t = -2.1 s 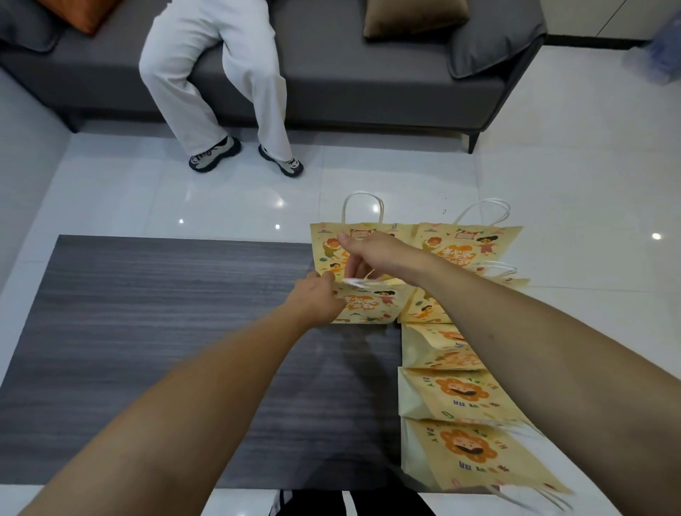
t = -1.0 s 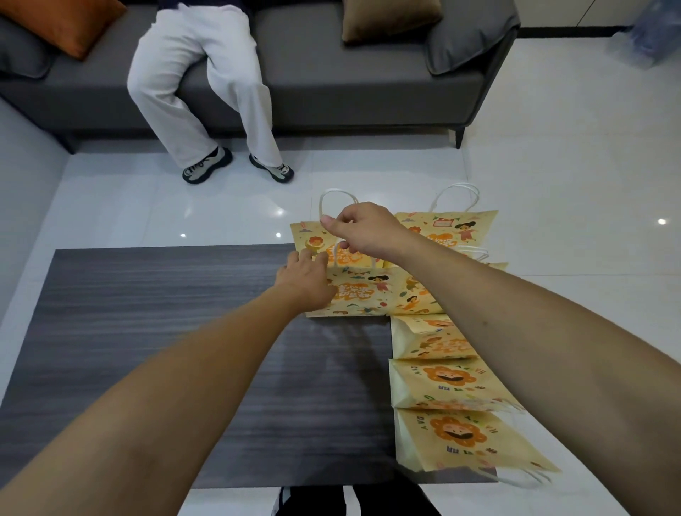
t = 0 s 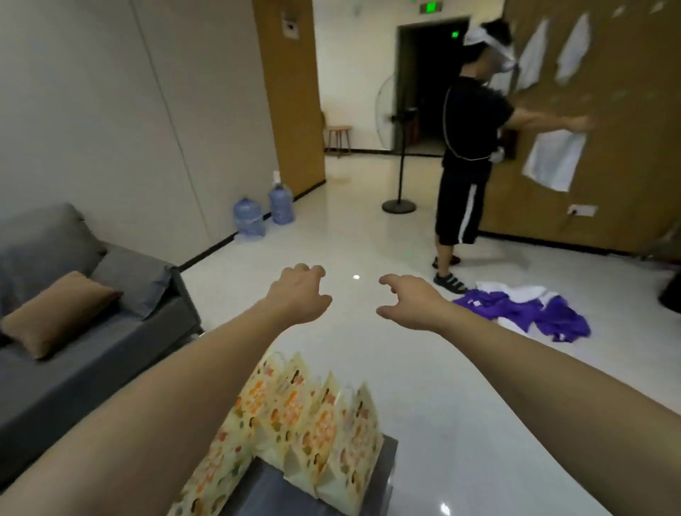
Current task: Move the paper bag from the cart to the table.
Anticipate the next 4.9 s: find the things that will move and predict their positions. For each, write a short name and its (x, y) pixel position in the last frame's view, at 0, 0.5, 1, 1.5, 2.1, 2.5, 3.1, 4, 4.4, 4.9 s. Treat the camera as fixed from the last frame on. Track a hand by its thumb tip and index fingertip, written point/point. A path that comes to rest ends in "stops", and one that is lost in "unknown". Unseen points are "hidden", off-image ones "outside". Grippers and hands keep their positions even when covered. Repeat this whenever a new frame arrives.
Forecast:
yellow cartoon-print paper bag: hidden hidden hidden hidden hidden hidden hidden outside outside (510, 484)
left hand: (327, 294)/(319, 270) outside outside unknown
right hand: (378, 309)/(381, 278) outside unknown

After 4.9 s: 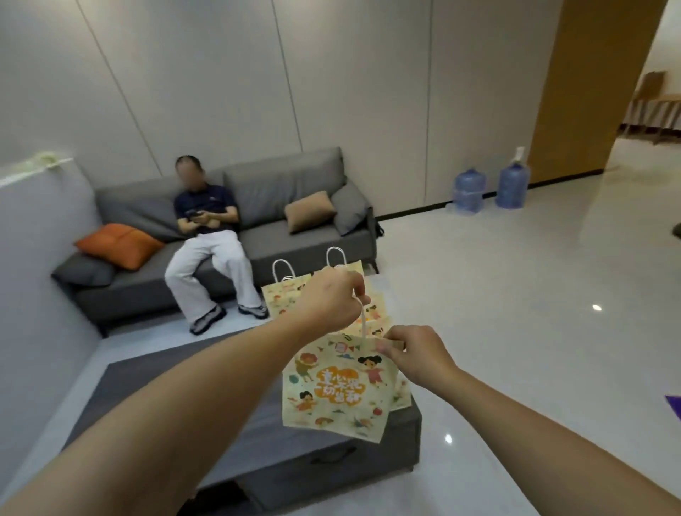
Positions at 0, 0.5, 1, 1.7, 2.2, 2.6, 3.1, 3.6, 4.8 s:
yellow cartoon-print paper bag: (338, 387) (274, 356) (268, 361) (285, 337) (294, 339) stops
left hand: (369, 294)/(363, 293) (282, 274)/(276, 274) (263, 298)/(262, 298) (278, 292)/(280, 293) (287, 298)/(289, 299) (286, 296)/(291, 291) (336, 248)/(340, 245) (663, 334)/(677, 327) unknown
right hand: (375, 342)/(384, 349) (294, 310)/(297, 316) (282, 329)/(286, 326) (297, 314)/(298, 316) (308, 316)/(308, 316) (308, 310)/(310, 307) (360, 270)/(365, 262) outside unknown

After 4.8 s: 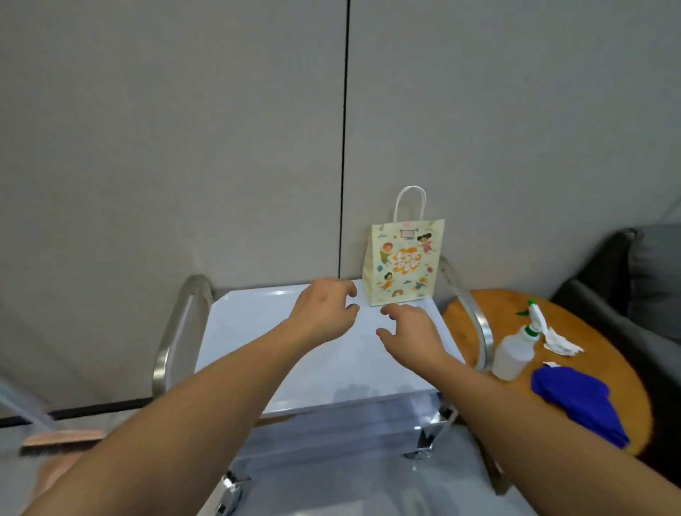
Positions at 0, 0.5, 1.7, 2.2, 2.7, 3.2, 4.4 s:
yellow cartoon-print paper bag: (404, 262) (404, 262) (394, 269) outside hidden hidden hidden
left hand: (356, 299)/(353, 286) (411, 248)/(407, 239) (401, 192)/(398, 199) (357, 486)/(344, 475) unknown
right hand: (379, 325)/(384, 306) (430, 282)/(434, 272) (409, 225)/(404, 226) (362, 481)/(353, 472) unknown

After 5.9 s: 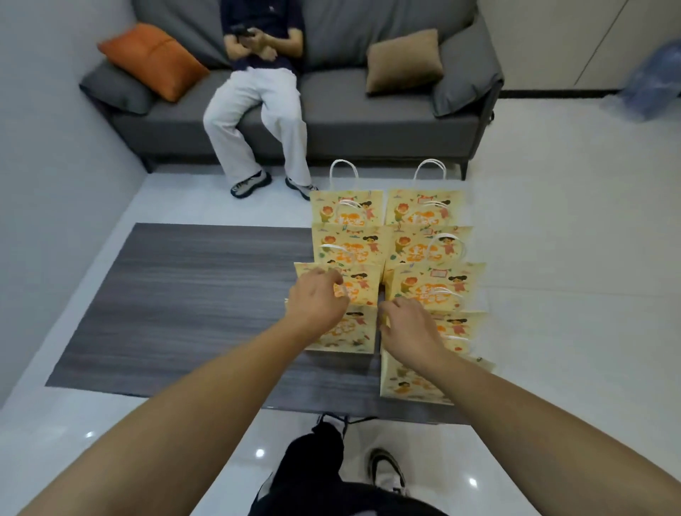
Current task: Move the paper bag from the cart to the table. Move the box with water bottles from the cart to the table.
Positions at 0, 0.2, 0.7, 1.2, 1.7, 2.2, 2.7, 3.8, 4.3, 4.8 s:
left hand: (346, 293)/(340, 278) (340, 315)/(330, 298) (153, 432)/(137, 408) outside unknown
right hand: (382, 321)/(379, 302) (378, 335)/(374, 314) (241, 401)/(236, 380) outside outside unknown

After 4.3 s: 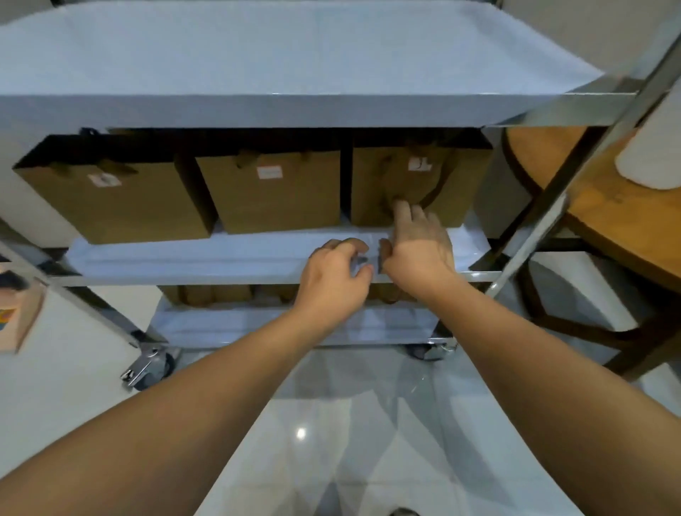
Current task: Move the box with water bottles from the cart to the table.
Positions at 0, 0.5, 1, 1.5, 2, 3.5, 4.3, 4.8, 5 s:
brown paper bag with water bottles: (417, 183) (415, 193) (425, 191) (432, 217) (451, 192) hidden hidden hidden hidden
left hand: (368, 263)/(366, 248) (374, 206)/(352, 215) (388, 194)/(347, 191) (368, 265)/(363, 253) (363, 266)/(360, 267) unknown
right hand: (384, 240)/(395, 207) (428, 250)/(430, 256) (418, 254)/(436, 231) (435, 282)/(428, 260) (442, 282)/(445, 296) unknown

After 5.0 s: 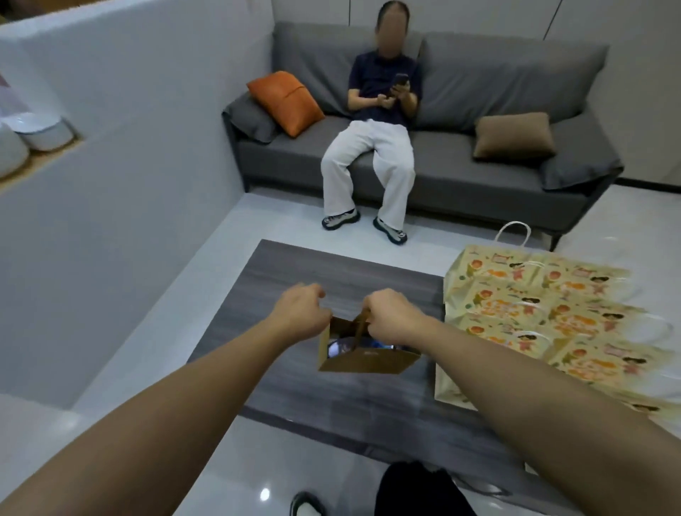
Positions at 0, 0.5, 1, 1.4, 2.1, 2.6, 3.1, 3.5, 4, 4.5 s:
brown paper bag with water bottles: (366, 348) (399, 301) (416, 256) (404, 252) (404, 252) (409, 252) stops
left hand: (328, 307)/(321, 290) (364, 276)/(358, 265) (394, 254)/(386, 248) (385, 259)/(379, 254) (383, 257)/(380, 251) (386, 257)/(380, 250) (389, 256)/(383, 249) (388, 256)/(382, 248) (383, 259)/(377, 251) (388, 256)/(383, 248)
right hand: (381, 322)/(379, 327) (406, 286)/(401, 285) (416, 255)/(418, 252) (408, 251)/(408, 248) (416, 245)/(414, 244) (421, 244)/(416, 241) stops

